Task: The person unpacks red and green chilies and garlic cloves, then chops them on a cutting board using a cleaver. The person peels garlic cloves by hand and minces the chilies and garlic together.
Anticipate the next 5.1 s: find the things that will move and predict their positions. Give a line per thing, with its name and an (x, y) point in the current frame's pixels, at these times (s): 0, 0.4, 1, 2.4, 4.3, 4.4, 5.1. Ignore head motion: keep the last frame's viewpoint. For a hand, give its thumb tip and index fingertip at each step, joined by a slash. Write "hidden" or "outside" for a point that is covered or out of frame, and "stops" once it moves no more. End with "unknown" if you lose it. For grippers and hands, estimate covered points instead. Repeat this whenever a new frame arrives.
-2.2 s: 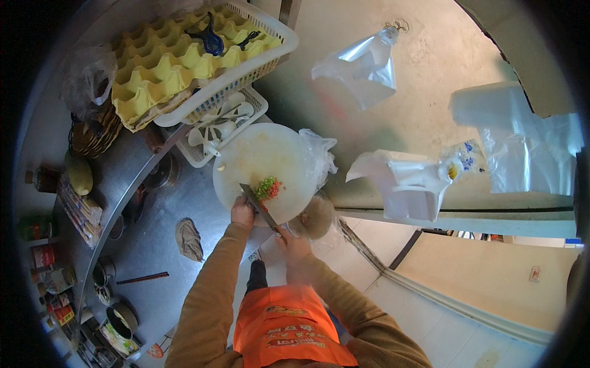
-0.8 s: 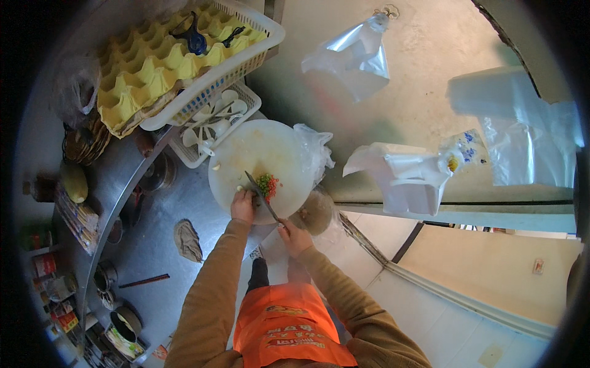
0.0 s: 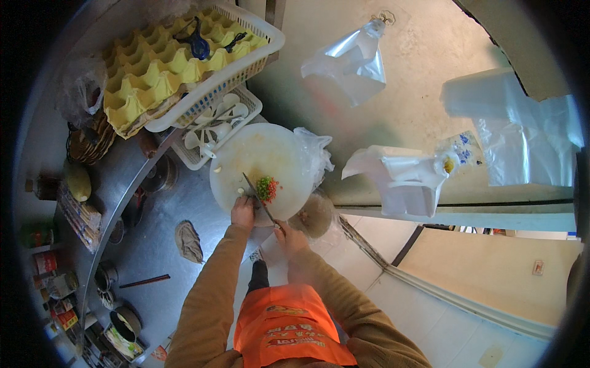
cleaver with dark blade: (258, 197) (258, 200) (257, 205) stops

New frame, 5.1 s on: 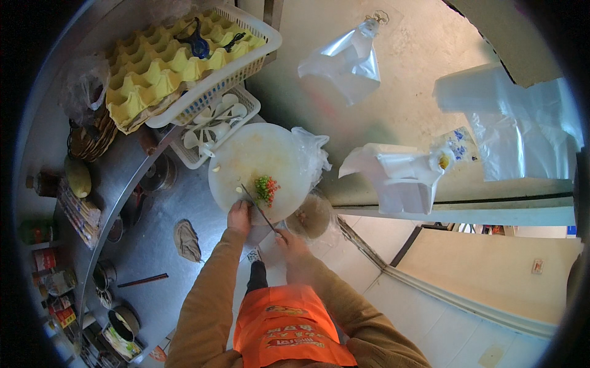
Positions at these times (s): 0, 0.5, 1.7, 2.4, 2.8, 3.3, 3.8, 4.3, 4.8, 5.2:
cleaver with dark blade: (256, 205) (259, 210) (255, 219) (268, 206) (263, 215) (260, 217) (271, 208) (260, 202) (257, 201) (270, 204)
peeled garlic clove: (217, 169) (217, 169) (217, 169) (234, 193) (245, 209) stops
left hand: (248, 211)/(249, 207) (248, 207)/(248, 205) (224, 190)/(224, 186) (241, 209)/(242, 206) (242, 212)/(244, 210) (241, 210)/(243, 209) (238, 194)/(239, 190) (238, 194)/(239, 190) (236, 195)/(238, 192) (240, 208)/(245, 192)
right hand: (278, 238)/(279, 230) (281, 244)/(282, 236) (279, 249)/(280, 240) (287, 237)/(287, 232) (288, 242)/(288, 236) (287, 242)/(287, 236) (295, 236)/(294, 234) (284, 231)/(285, 227) (282, 227)/(281, 222) (293, 233)/(292, 235)

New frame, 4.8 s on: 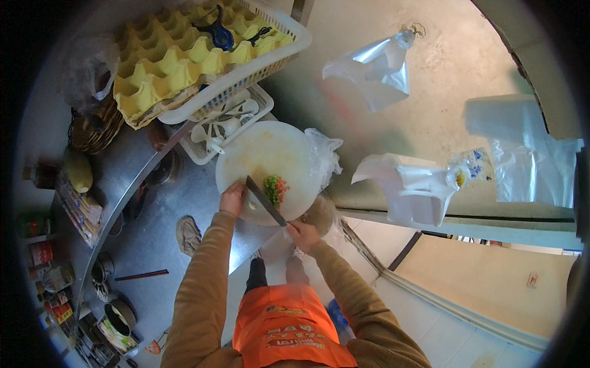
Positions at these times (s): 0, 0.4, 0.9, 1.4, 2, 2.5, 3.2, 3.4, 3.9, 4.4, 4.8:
cleaver with dark blade: (265, 201) (278, 205) (273, 209) (266, 206) (264, 208) (263, 204) (272, 183) (271, 169) (276, 167) (270, 179) (263, 181)
left hand: (243, 193)/(245, 190) (246, 207)/(252, 191) (254, 208)/(252, 199) (252, 202)/(252, 197) (251, 202)/(252, 198) (250, 203)/(251, 201) (222, 276)/(219, 271) (227, 313)/(225, 310) (257, 340)/(254, 339) (222, 291)/(222, 287) (305, 175)/(311, 173)
right hand: (289, 228)/(288, 223) (300, 235)/(298, 237) (294, 238)/(294, 235) (289, 241)/(289, 235) (284, 239)/(285, 233) (283, 236)/(284, 231) (289, 210)/(295, 207) (294, 191)/(299, 190) (303, 180)/(308, 177) (294, 206)/(300, 204) (284, 212)/(290, 210)

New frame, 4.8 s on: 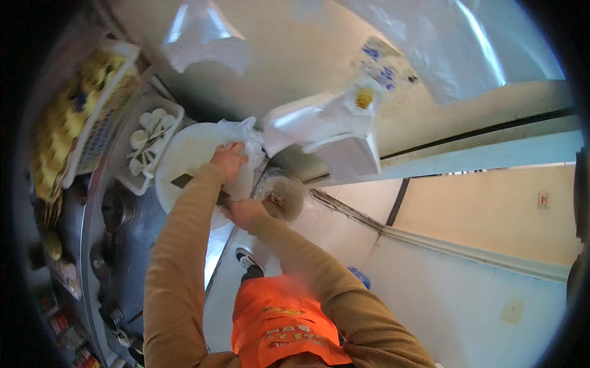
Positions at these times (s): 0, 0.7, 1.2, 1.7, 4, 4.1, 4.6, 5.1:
cleaver with dark blade: (195, 188) (196, 183) (220, 152) (210, 161) (214, 210) (212, 206) (211, 168) (247, 164)
long brown chopstick: (145, 310) (145, 310) (145, 310) (145, 310) (169, 293) (172, 283) (185, 240) (183, 232)
left hand: (236, 166)/(243, 161) (165, 213)/(165, 202) (233, 319)/(231, 316) (164, 298)/(169, 304) (197, 308)/(200, 310) (200, 304)/(203, 306) (205, 277)/(202, 278) (197, 270)/(194, 270)
right hand: (225, 210)/(234, 206) (223, 197)/(232, 194) (244, 175)/(251, 169) (231, 183)/(239, 180) (245, 208)/(250, 207) (244, 202)/(248, 202) (242, 182)/(247, 186) (259, 198)/(267, 195)

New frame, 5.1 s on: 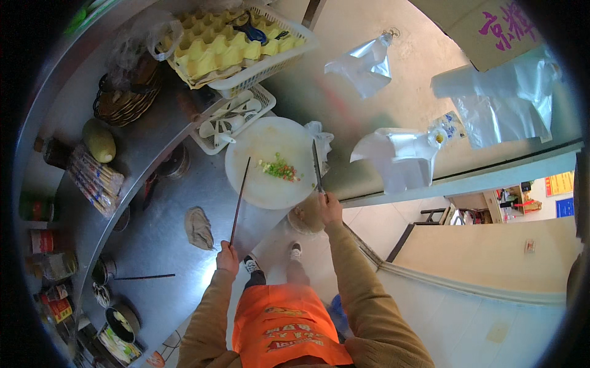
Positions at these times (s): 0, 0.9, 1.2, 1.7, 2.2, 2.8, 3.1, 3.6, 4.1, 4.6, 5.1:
cleaver with dark blade: (317, 165) (268, 159) (277, 158) (276, 150) (273, 151) (271, 151) (271, 149) (291, 162) (282, 156) stops
long brown chopstick: (239, 204) (232, 208) (239, 211) (247, 215) (246, 215) (242, 209) (242, 209) (258, 217) (255, 221) (242, 222) (243, 220)
left hand: (233, 246)/(229, 245) (228, 248)/(223, 246) (232, 253)/(226, 249) (233, 259)/(228, 256) (235, 258)/(229, 256) (231, 251)/(226, 248) (229, 251)/(224, 247) (232, 259)/(229, 256) (227, 262)/(224, 259) (224, 262)/(220, 261) (227, 260)/(223, 256)
right hand: (320, 194)/(324, 195) (272, 183)/(269, 189) (283, 185)/(289, 188) (287, 172)/(293, 180) (280, 173)/(286, 178) (275, 171)/(279, 182) (273, 171)/(277, 187) (307, 183)/(313, 187) (295, 182)/(300, 187) (287, 178)/(293, 185) (283, 177)/(288, 186)

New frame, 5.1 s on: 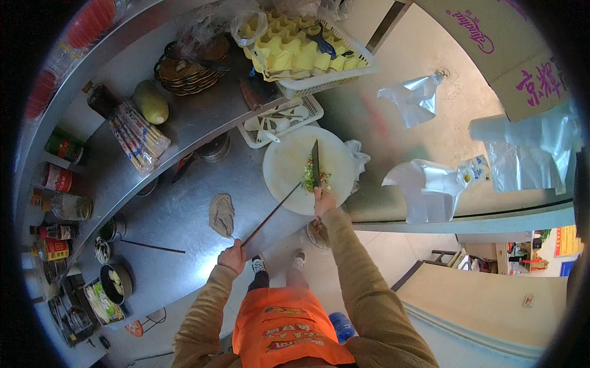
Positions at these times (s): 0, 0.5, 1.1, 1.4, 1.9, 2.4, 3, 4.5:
cleaver with dark blade: (315, 164) (315, 163) (315, 159) (313, 161) (315, 169) (321, 163) (328, 158) (299, 166)
long brown chopstick: (269, 216) (268, 212) (264, 211) (261, 211) (254, 217) (273, 217) (258, 234) (261, 214)
left hand: (242, 251)/(239, 246) (240, 246)/(236, 242) (237, 242)/(233, 237) (234, 242)/(231, 236) (229, 252)/(225, 247) (244, 252)/(241, 247) (222, 261)/(220, 257) (234, 248)/(230, 245)
right hand: (315, 186)/(317, 195) (312, 186)/(310, 195) (308, 181)/(309, 190) (307, 183)/(308, 192) (313, 190)/(314, 198) (330, 183)/(334, 191) (340, 184)/(345, 185) (300, 187)/(306, 192)

